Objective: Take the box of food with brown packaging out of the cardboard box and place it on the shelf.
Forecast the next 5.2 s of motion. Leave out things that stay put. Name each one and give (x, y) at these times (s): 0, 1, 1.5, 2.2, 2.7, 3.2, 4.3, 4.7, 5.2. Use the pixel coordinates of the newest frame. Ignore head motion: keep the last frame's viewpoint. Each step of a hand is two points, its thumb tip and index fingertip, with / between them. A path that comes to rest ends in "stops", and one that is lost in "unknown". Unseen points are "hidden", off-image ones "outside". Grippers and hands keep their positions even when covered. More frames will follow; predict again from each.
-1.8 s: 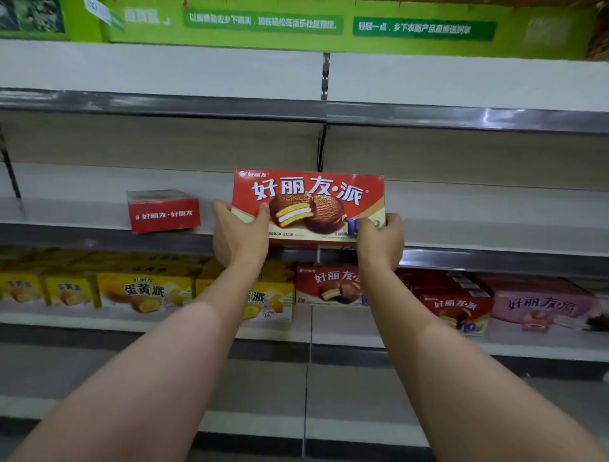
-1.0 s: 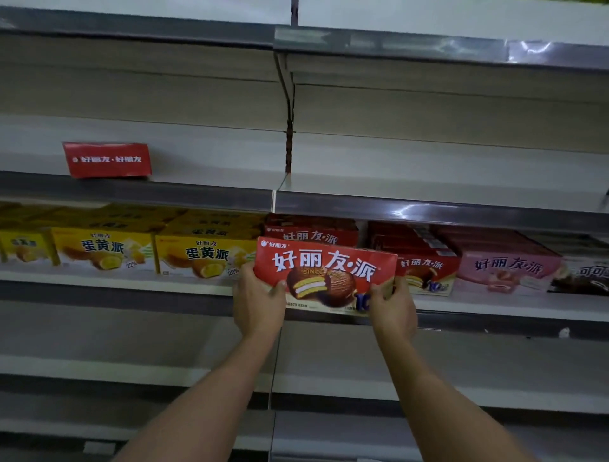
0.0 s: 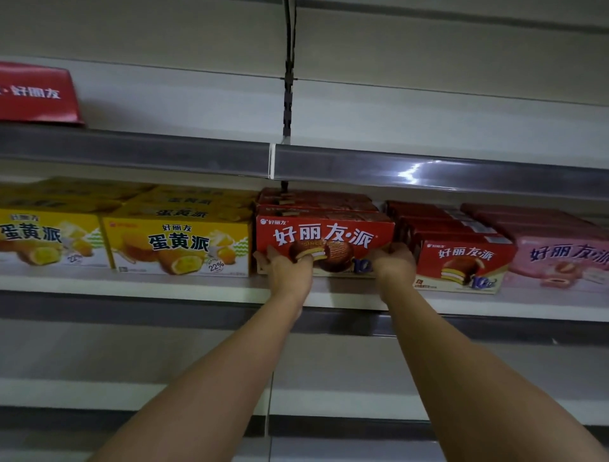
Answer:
large red Choco Pie box: (324, 244) (326, 227) stops
large red Choco Pie box: (36, 93) (36, 93) (36, 93) (51, 74) (183, 77) (277, 196) (321, 265) (317, 260) (320, 259)
left hand: (308, 254)/(273, 240) (99, 130)/(94, 132) outside outside/(14, 58) (40, 58)/outside (178, 173)/(140, 180) (279, 263)/(256, 258) (280, 270)/(241, 254) (435, 284)/(426, 262)
right hand: (371, 245)/(377, 246) (256, 145)/(262, 183) (66, 69)/(106, 92) (70, 41)/(142, 75) (248, 63)/(277, 62) (388, 185)/(396, 188) (369, 259)/(382, 255) (390, 256)/(409, 254) (497, 255)/(515, 232)

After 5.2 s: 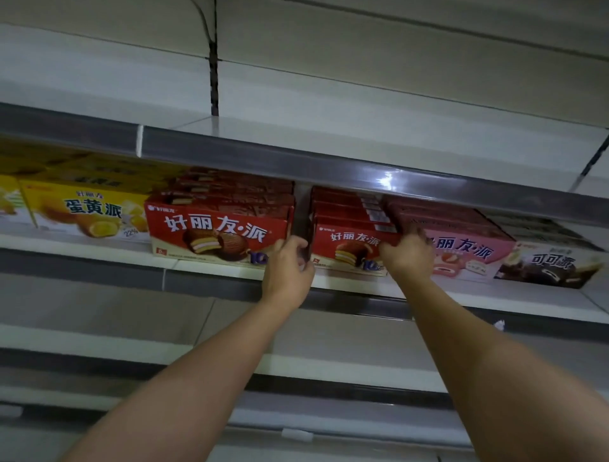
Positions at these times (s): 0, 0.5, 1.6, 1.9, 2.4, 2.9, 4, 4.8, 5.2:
row of small red Choco Pie boxes: (352, 236) (353, 237) (348, 235) (336, 234) (338, 234) (339, 235) (331, 234) (320, 233) (320, 233)
row of pink strawberry pie boxes: (459, 244) (459, 244) (459, 244) (459, 244) (459, 244) (459, 244) (459, 244) (438, 242) (432, 242)
left hand: (309, 262)/(306, 243) (328, 249)/(323, 211) (331, 244)/(302, 224) (322, 241)/(300, 223) (322, 241)/(297, 224) (320, 240)/(296, 224) (321, 248)/(296, 221) (422, 262)/(402, 238) (418, 249)/(393, 230)
right hand: (378, 241)/(400, 223) (358, 248)/(374, 203) (372, 190)/(364, 206) (366, 190)/(354, 204) (363, 189)/(356, 199) (360, 195)/(360, 204) (385, 203)/(363, 220) (474, 246)/(475, 217) (476, 252)/(472, 220)

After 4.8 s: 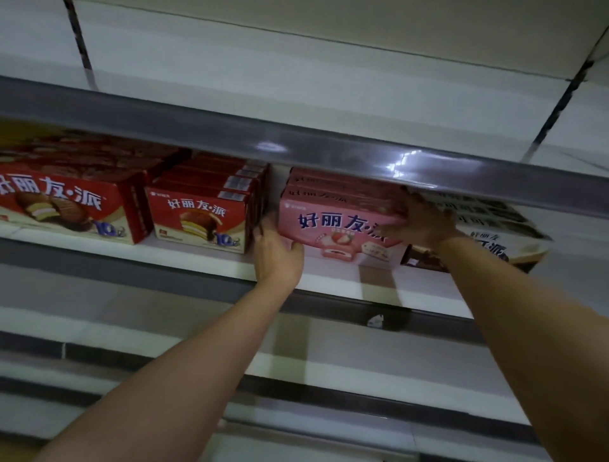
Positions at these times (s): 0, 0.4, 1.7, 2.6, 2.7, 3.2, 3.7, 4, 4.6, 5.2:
row of brown and cream cocoa pie boxes: (485, 238) (485, 238) (485, 238) (485, 238) (457, 239) (464, 239) (462, 238) (454, 237) (458, 239) (463, 237)
left hand: (294, 242)/(276, 212) (300, 227)/(277, 204) (292, 224)/(264, 202) (322, 233)/(316, 214) (345, 239)/(345, 220) (445, 258)/(415, 227) (466, 241)/(415, 219) (450, 237)/(405, 215) (446, 236)/(400, 214) (447, 236)/(400, 212)
right hand: (365, 226)/(388, 192) (377, 234)/(381, 197) (364, 173)/(368, 183) (493, 203)/(494, 214) (531, 215)/(536, 222) (543, 222)/(516, 231) (532, 220)/(504, 224) (523, 219)/(499, 225) (532, 204)/(493, 215) (520, 209)/(495, 214)

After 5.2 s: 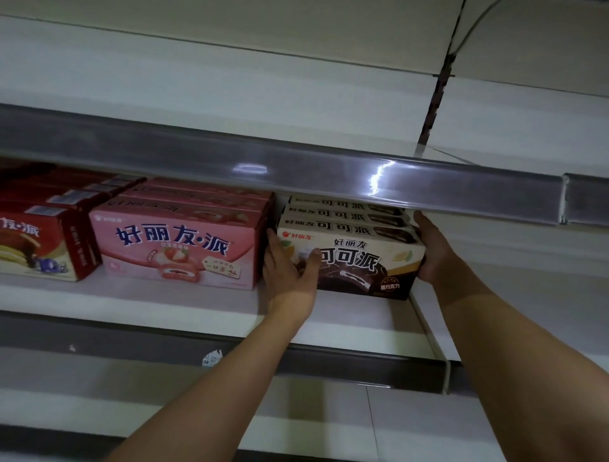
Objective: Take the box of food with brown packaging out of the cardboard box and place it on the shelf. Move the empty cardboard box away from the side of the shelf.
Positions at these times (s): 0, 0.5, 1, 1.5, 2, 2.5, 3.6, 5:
row of brown and cream cocoa pie boxes: (349, 248) (356, 259) (363, 253) hidden hidden hidden hidden hidden
left hand: (317, 246)/(268, 222) (303, 247)/(278, 241) (120, 337)/(113, 317) unknown
right hand: (407, 213)/(385, 221) (434, 242)/(421, 258) (354, 268)/(358, 268) unknown

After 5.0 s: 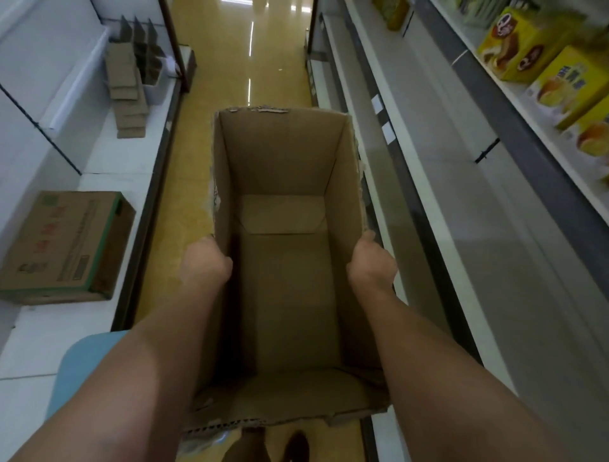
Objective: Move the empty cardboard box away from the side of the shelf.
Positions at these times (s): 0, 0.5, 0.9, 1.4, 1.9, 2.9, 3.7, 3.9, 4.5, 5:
empty open cardboard box: (287, 271) (261, 173) (254, 126) (268, 64) (251, 24) outside outside outside outside outside
left hand: (221, 256)/(212, 250) (209, 152)/(200, 147) (211, 100)/(206, 99) (235, 40)/(227, 39) (221, 1)/(218, 2) outside outside outside outside outside
right hand: (358, 255)/(369, 237) (312, 147)/(320, 138) (296, 98)/(302, 89) (303, 35)/(308, 28) outside outside outside outside outside outside

